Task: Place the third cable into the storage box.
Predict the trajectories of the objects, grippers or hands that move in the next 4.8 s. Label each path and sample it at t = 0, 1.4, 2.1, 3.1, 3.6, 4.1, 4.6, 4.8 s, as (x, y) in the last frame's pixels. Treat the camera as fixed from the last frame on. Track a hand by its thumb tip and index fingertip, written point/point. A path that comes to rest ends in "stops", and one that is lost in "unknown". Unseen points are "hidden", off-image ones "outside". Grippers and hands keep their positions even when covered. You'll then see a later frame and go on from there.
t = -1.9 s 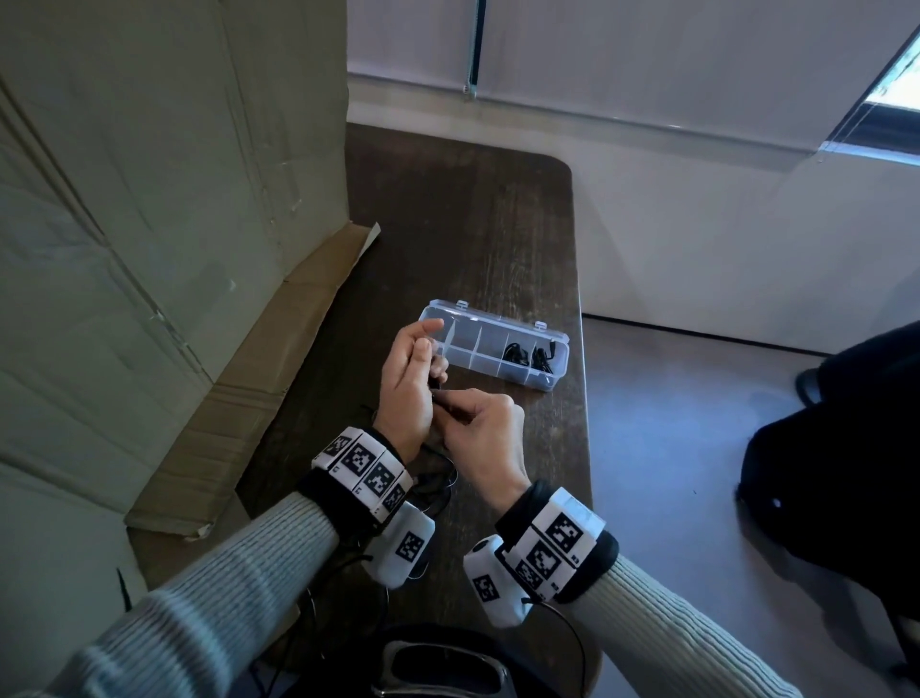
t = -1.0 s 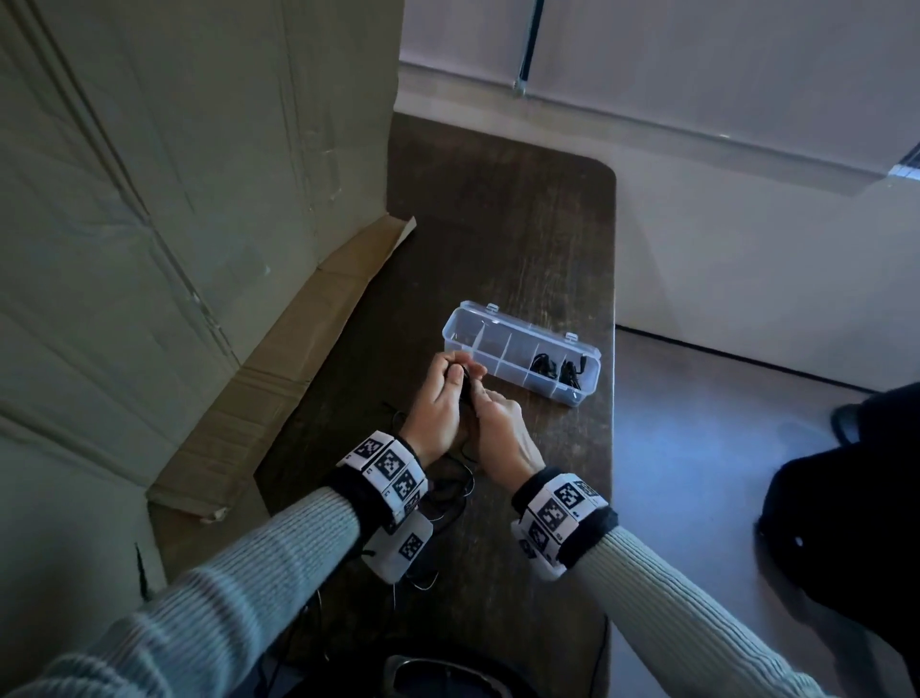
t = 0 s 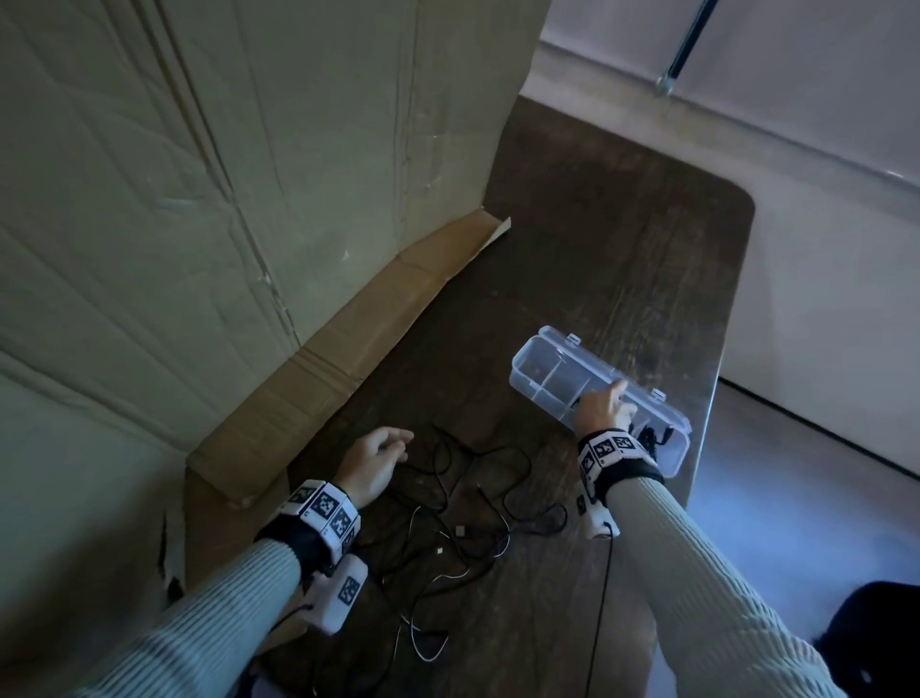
clear plastic compartment storage box: (598, 402) (595, 430) stops
left hand: (399, 441)/(414, 437) (397, 463)/(405, 453) (397, 463)/(403, 452) (399, 470)/(403, 448) (400, 468)/(404, 447) (403, 477)/(408, 454) stops
right hand: (593, 406)/(597, 406) (581, 434)/(579, 438) (577, 437)/(575, 439) (592, 428)/(604, 432) (589, 435)/(593, 447) (585, 427)/(585, 432) (571, 425)/(578, 439) (570, 427)/(585, 437)

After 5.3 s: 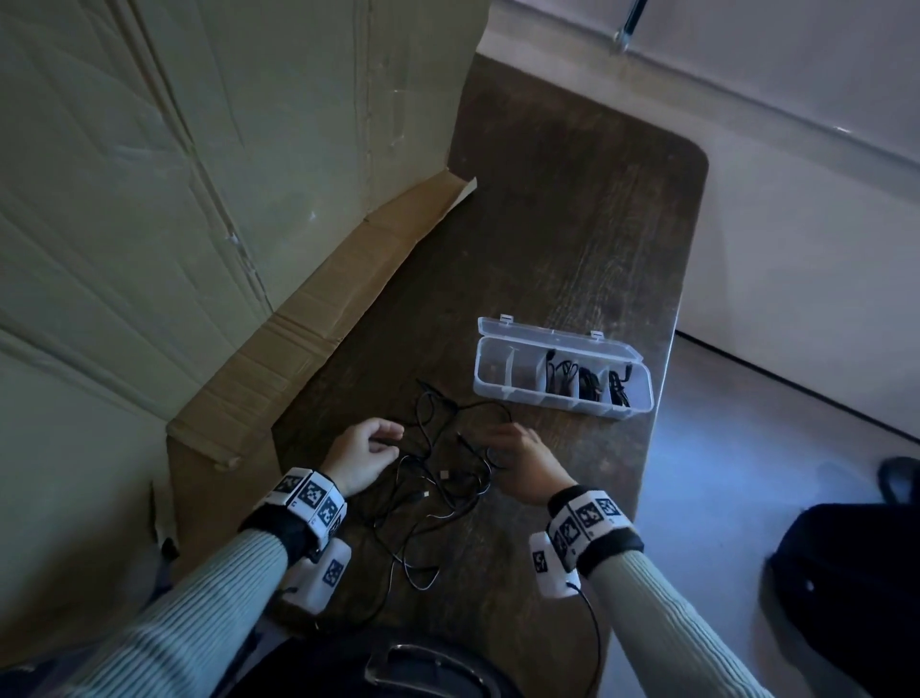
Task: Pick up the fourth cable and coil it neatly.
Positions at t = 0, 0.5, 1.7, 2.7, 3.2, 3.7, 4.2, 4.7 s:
black cable: (453, 449) (472, 464) (644, 457) (593, 437) (739, 479) (682, 587) (575, 467) (683, 459)
left hand: (397, 449)/(402, 430) (458, 462)/(462, 448) (432, 411)/(450, 408) (503, 411)/(499, 417) (439, 412)/(433, 427) (456, 373)/(466, 364) (523, 440)/(525, 420) (502, 409)/(485, 445)
right hand: (491, 469)/(472, 445) (492, 461)/(485, 451) (684, 512)/(669, 493) (712, 405)/(662, 398) unknown

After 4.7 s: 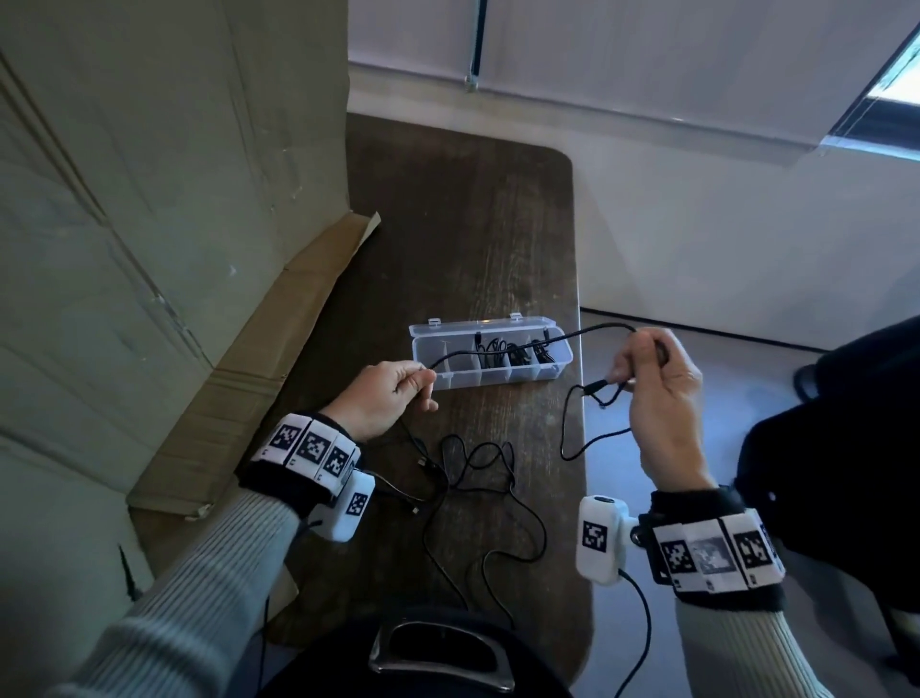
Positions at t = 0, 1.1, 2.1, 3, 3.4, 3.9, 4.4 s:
black cable: (553, 340) (564, 371) (563, 308) (495, 368) (533, 335) (437, 351) (475, 381)
left hand: (433, 370)/(426, 403) (428, 329)/(430, 353) (390, 307)/(383, 341) (427, 321)/(442, 342) (487, 359)/(467, 386) (415, 287)/(434, 316) (498, 333)/(493, 384)
right hand: (640, 330)/(621, 350) (694, 346)/(668, 346) (702, 313)/(683, 330) (569, 362)/(551, 382) (600, 329)/(577, 348) (452, 407)/(448, 440) (494, 354)/(483, 380)

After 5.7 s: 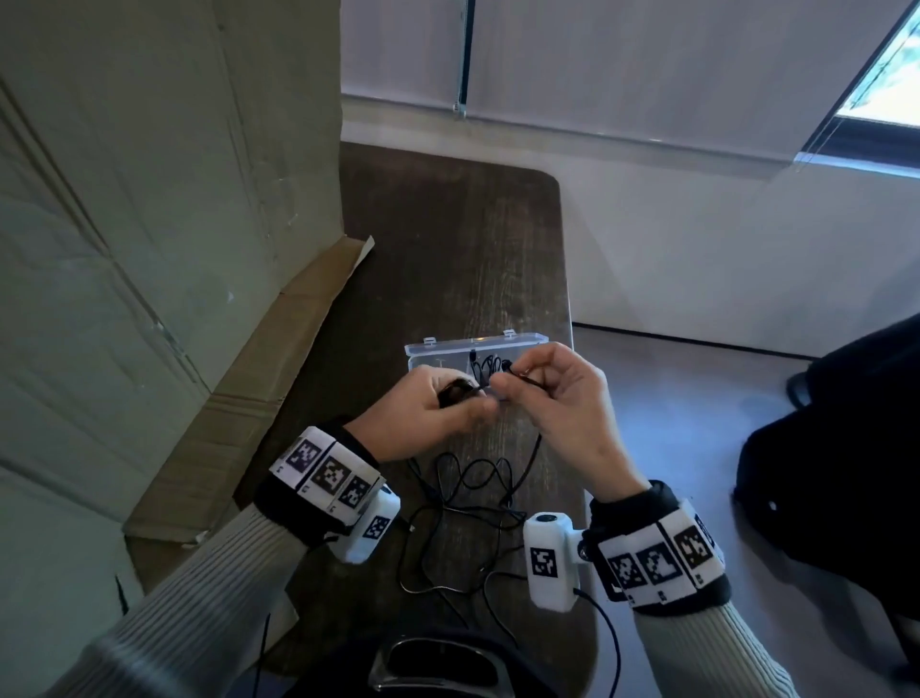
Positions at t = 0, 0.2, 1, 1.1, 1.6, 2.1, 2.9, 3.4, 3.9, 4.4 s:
black cable: (467, 389) (442, 361) (471, 394) (454, 394) (439, 408) (386, 364) (447, 413) (414, 397) (432, 422) (432, 402)
left hand: (499, 403)/(481, 420) (437, 330)/(473, 351) (477, 374)/(474, 419) (494, 401)/(472, 420) (452, 377)/(477, 389) (389, 335)/(411, 348) (487, 418)/(486, 430) (396, 340)/(439, 358) (437, 374)/(463, 422) (463, 391)/(484, 398)
right hand: (496, 376)/(511, 374) (531, 371)/(513, 360) (468, 376)/(460, 391) (473, 374)/(467, 385) (510, 411)/(499, 410) (468, 445)/(463, 458) (509, 398)/(503, 389) (477, 432)/(463, 397) (435, 436)/(430, 437) (488, 414)/(492, 408)

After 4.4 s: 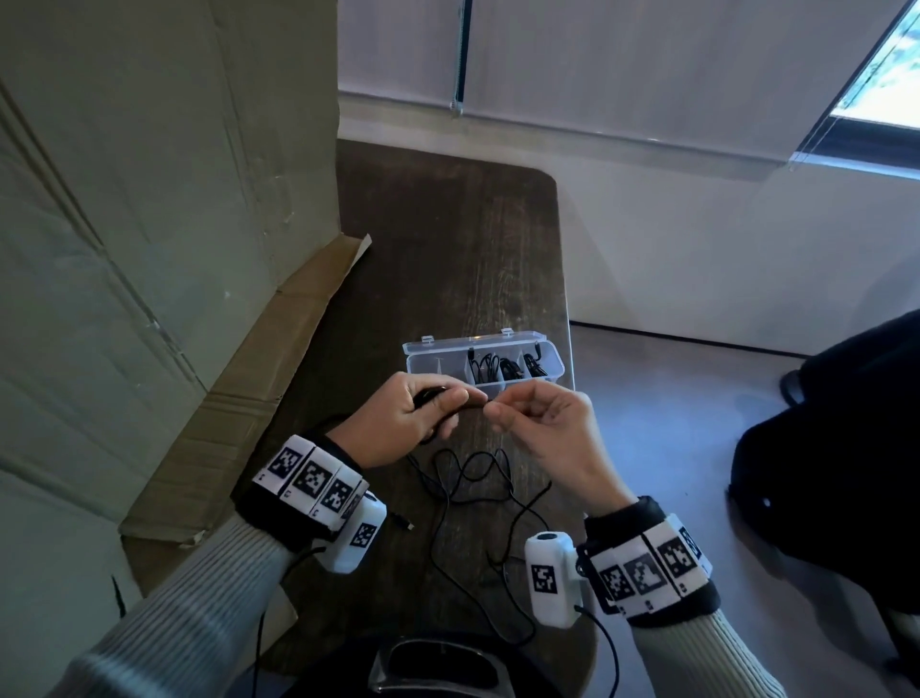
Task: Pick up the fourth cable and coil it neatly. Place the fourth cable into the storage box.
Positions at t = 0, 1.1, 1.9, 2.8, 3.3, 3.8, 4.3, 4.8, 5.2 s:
black cable: (433, 400) (397, 378) (423, 384) (434, 468) (453, 439) (448, 449) (457, 438) (449, 442) (469, 352)
left hand: (464, 390)/(484, 397) (396, 315)/(420, 332) (428, 347)/(453, 351) (415, 360)/(450, 431) (476, 389)/(434, 338) (480, 391)/(439, 347) (462, 458)/(447, 380) (447, 462)/(450, 414) (349, 455)/(349, 443)
right hand: (489, 412)/(492, 406) (448, 493)/(422, 481) (504, 387)/(493, 375) (413, 446)/(410, 446) (464, 415)/(444, 416) (447, 434)/(446, 423) (452, 442)/(438, 426) (448, 440)/(440, 439) (481, 342)/(479, 351)

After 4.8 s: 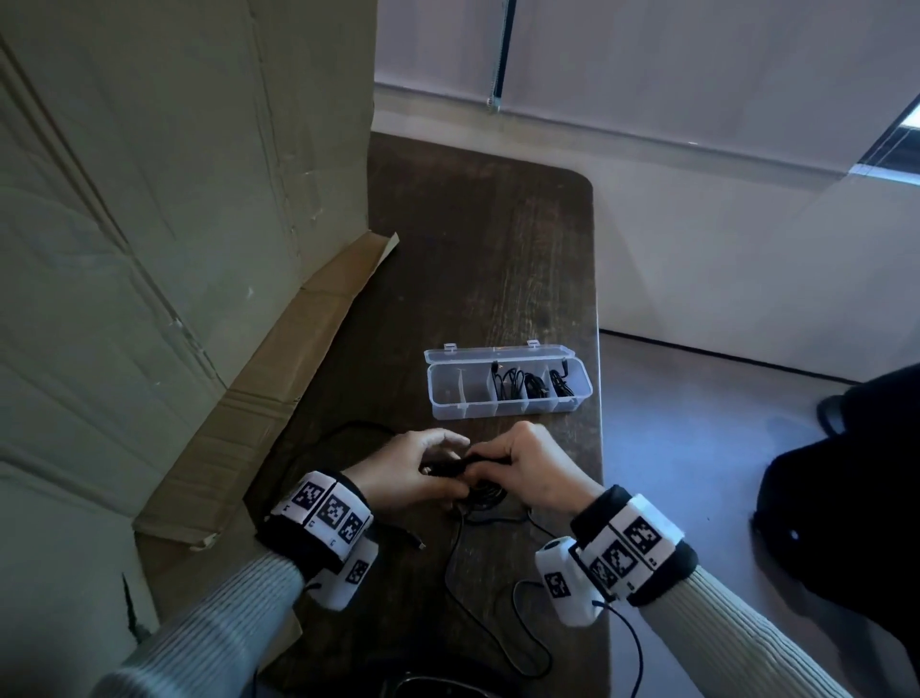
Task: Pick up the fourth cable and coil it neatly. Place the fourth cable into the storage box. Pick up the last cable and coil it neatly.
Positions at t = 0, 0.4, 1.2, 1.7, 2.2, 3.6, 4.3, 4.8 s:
black cable: (469, 474) (493, 369) (469, 376) (471, 380) (465, 378) (464, 387) (473, 390) (473, 390)
black cable: (471, 544) (471, 544) (471, 544) (471, 544) (471, 544) (471, 544) (470, 524) (498, 470)
left hand: (465, 492)/(470, 438) (363, 469)/(364, 456) (347, 482)/(353, 474) (353, 469)/(360, 459) (343, 479)/(352, 470) (360, 484)/(364, 470) (386, 470)/(395, 481) (351, 454)/(359, 471)
right hand: (468, 469)/(459, 466) (506, 359)/(503, 368) (482, 387)/(482, 389) (479, 383)/(482, 387) (468, 389)/(477, 386) (472, 377)/(471, 383) (485, 501)/(484, 501) (545, 436)/(552, 429)

